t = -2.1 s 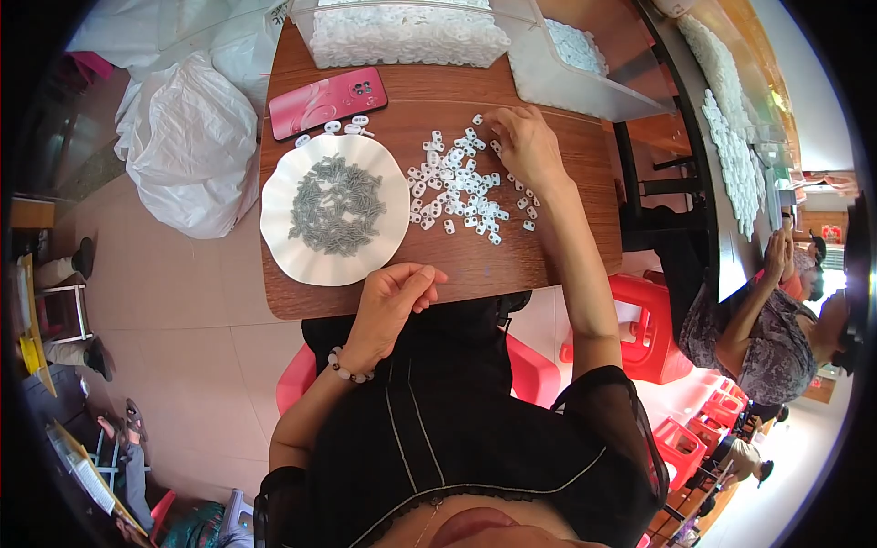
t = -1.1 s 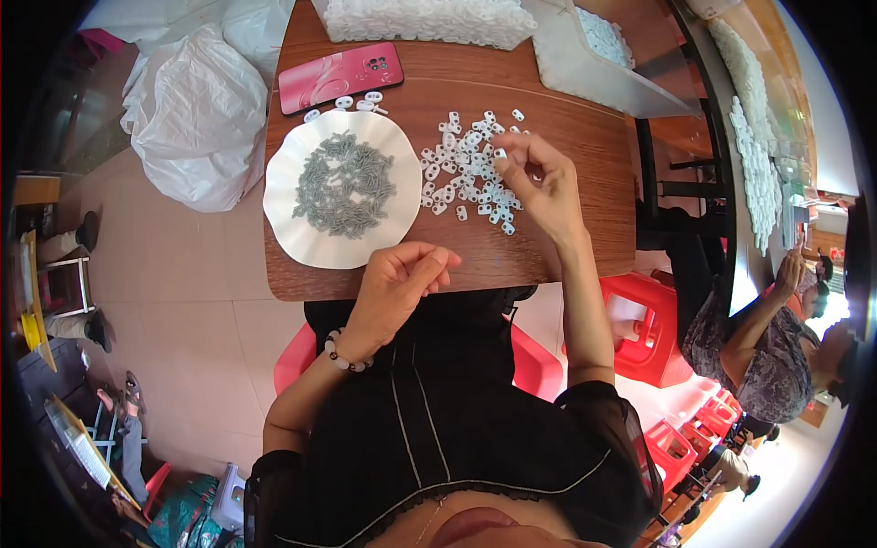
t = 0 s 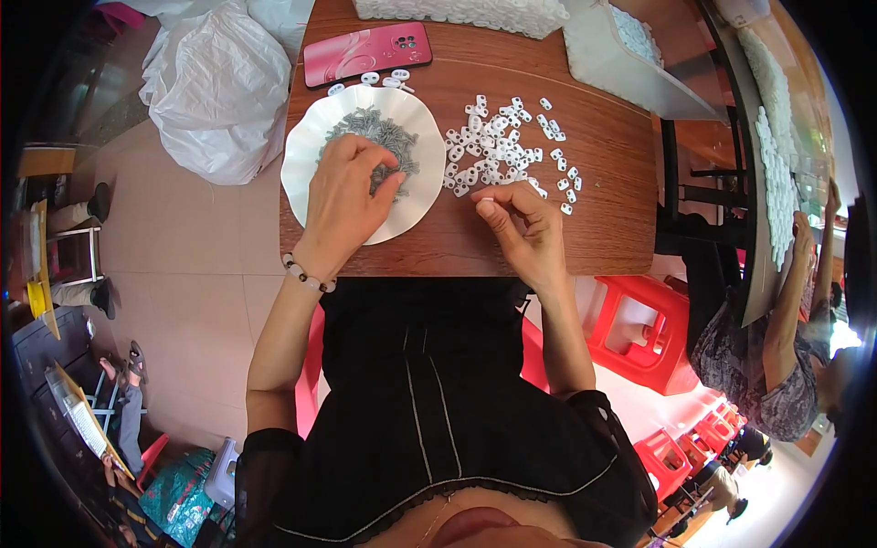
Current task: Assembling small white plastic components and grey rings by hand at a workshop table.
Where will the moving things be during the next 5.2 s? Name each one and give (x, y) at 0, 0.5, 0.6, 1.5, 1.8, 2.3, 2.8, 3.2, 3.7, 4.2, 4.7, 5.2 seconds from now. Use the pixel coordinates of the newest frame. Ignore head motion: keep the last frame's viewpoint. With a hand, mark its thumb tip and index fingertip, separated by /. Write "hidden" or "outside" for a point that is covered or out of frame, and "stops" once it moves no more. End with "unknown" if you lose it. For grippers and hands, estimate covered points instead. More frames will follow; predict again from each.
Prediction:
small white two-hole plastic insert: (486, 200) (470, 209) (463, 206) (406, 181) (407, 187) (409, 198) (446, 215) (474, 228) (505, 244) (502, 250) (498, 250) (493, 251)
small grey metal spring: hidden hidden (393, 158) (398, 181) (394, 185) hidden hidden hidden (495, 244) (495, 248) (492, 248) hidden
left hand: (393, 174)/(387, 165) (391, 171)/(390, 164) (392, 169)/(390, 161) (390, 185)/(390, 182) (379, 175)/(391, 187) (400, 194)/(409, 207) (459, 231)/(466, 233) (478, 239)/(482, 245) (484, 239)/(486, 241) (486, 248)/(488, 247) stops
right hand: (483, 205)/(479, 198) (473, 211)/(468, 201) (466, 208)/(458, 196) (409, 185)/(414, 185) (407, 189)/(411, 178) (421, 203)/(423, 194) (478, 233)/(480, 228) (499, 247)/(499, 243) (511, 245)/(508, 229) (509, 250)/(508, 240) (504, 253)/(504, 243) (500, 253)/(501, 245)

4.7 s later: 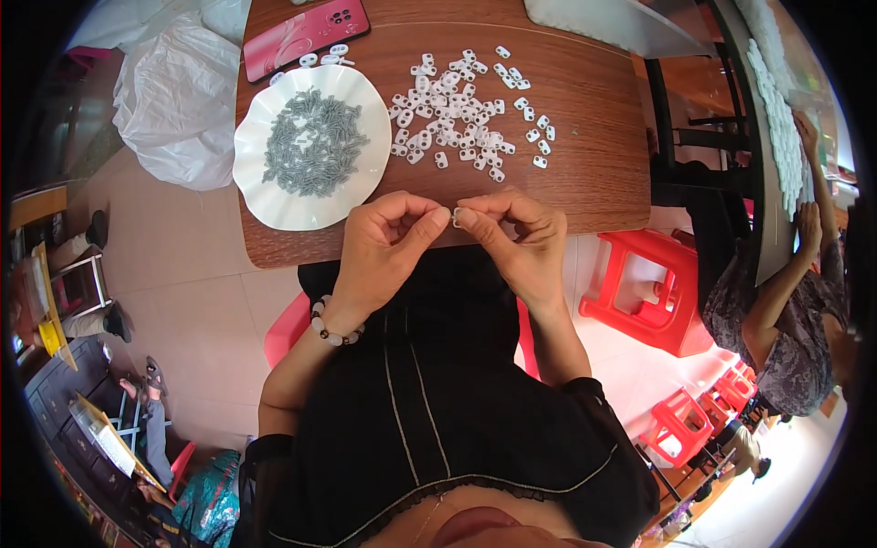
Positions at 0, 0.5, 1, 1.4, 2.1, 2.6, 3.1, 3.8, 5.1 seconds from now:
small white two-hole plastic insert: (458, 216) (452, 217) (453, 215) (453, 217) (455, 215) (457, 213) (455, 215) (497, 194) (518, 191)
small grey metal spring: (451, 215) hidden hidden hidden hidden (447, 213) (447, 214) (485, 192) (507, 187)
left hand: (443, 217)/(445, 218) (442, 218)/(444, 218) (437, 218)/(441, 216) (436, 219)/(440, 218) (438, 215)/(444, 217) (424, 212)/(440, 213) (435, 214)/(444, 214) (438, 177)/(445, 167) (456, 83)/(446, 71)
right hand: (465, 218)/(464, 208) (460, 219)/(461, 210) (462, 216)/(458, 203) (462, 220)/(461, 223) (464, 216)/(463, 224) (467, 212)/(465, 223) (465, 213)/(463, 226) (506, 195)/(500, 204) (527, 196)/(518, 200)

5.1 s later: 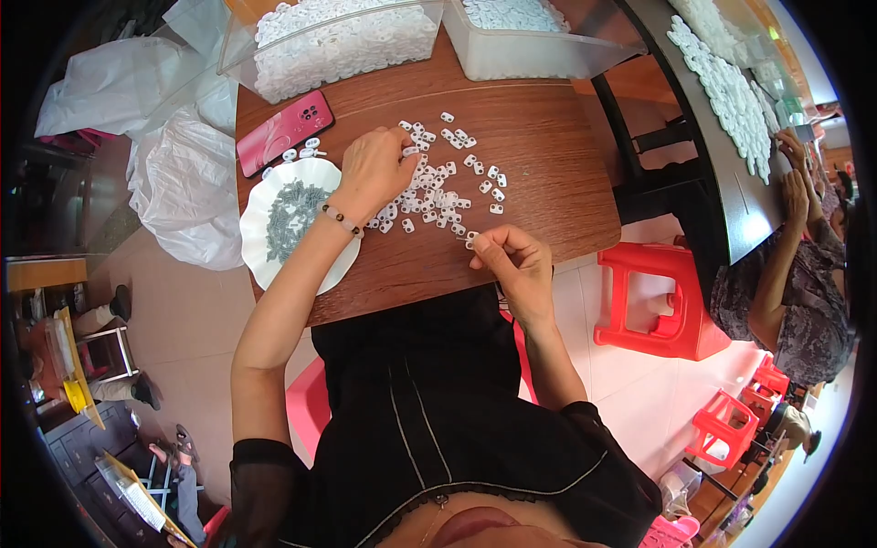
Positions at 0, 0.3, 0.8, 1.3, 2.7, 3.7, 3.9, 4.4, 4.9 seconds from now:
small white two-hole plastic insert: (471, 240) (474, 239) (471, 226) (468, 230) (440, 261) (438, 259) stops
small grey metal spring: (462, 238) (464, 238) hidden hidden (431, 259) (429, 258) (429, 257) (428, 258) hidden
white oval plastic housing: (410, 151) (410, 151) (422, 155) (459, 225) (423, 250) stops
left hand: (412, 155)/(403, 146) (411, 154)/(403, 151) (421, 150)/(428, 148) (450, 227)/(455, 221) (407, 252)/(423, 245) (406, 255)/(420, 244) (405, 256)/(420, 245) (406, 255)/(421, 245) (411, 260)/(421, 248)
right hand: (479, 242)/(474, 247) (482, 239)/(477, 247) (477, 228)/(469, 234) (481, 228)/(468, 237) (448, 258)/(445, 264) (444, 258)/(446, 267) (445, 257)/(447, 266) (443, 258)/(444, 269) (438, 261)/(439, 267)

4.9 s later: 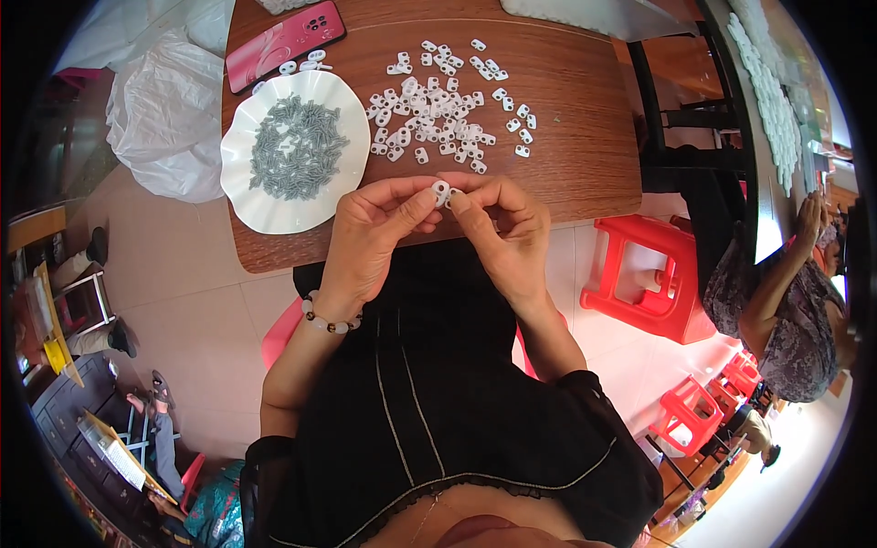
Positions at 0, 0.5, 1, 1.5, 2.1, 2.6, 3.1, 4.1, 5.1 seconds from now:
small white two-hole plastic insert: (452, 197) (456, 213) (455, 225) (457, 230) (462, 244) (464, 245) (464, 250) (468, 260) (469, 243)
white oval plastic housing: (440, 193) (440, 208) (442, 216) (448, 223) (455, 233) (458, 235) (461, 242) (466, 253) (465, 236)
left hand: (428, 196)/(439, 182) (429, 213)/(439, 195) (431, 220)/(442, 205) (438, 228)/(449, 209) (441, 235)/(448, 223) (444, 231)/(457, 233) (447, 239)/(461, 247) (451, 254)/(463, 259) (447, 237)/(468, 244)
right hand: (460, 200)/(459, 207) (458, 219)/(459, 224) (457, 232)/(460, 227) (459, 237)/(462, 233) (455, 262)/(440, 205) (460, 260)/(448, 214) (459, 270)/(449, 220) (453, 270)/(441, 231) (461, 248)/(441, 209)

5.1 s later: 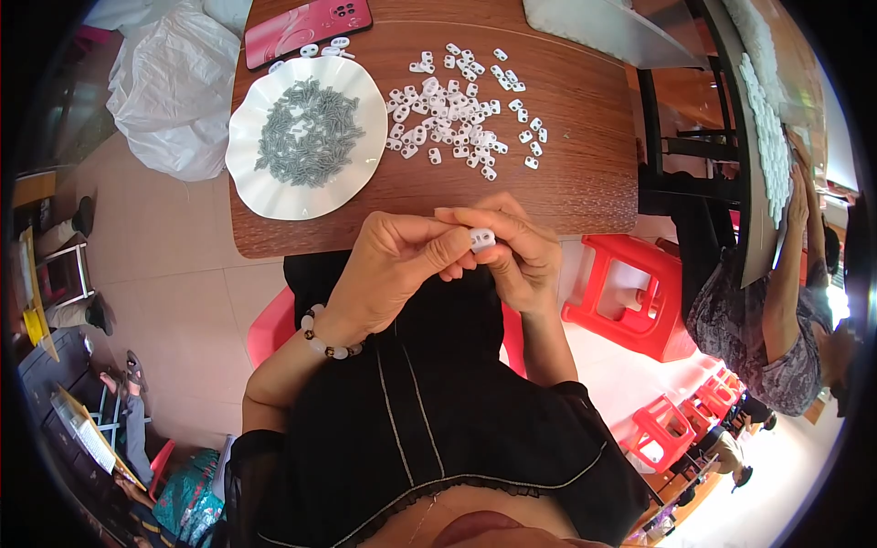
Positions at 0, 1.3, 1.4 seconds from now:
small white two-hole plastic insert: (484, 245) (468, 209) (468, 209)
white oval plastic housing: (481, 238) (467, 202) (466, 202)
left hand: (464, 237)/(481, 246) (445, 199)/(462, 213) (444, 199)/(462, 213)
right hand: (476, 250)/(459, 209) (468, 214)/(451, 180) (468, 214)/(450, 180)

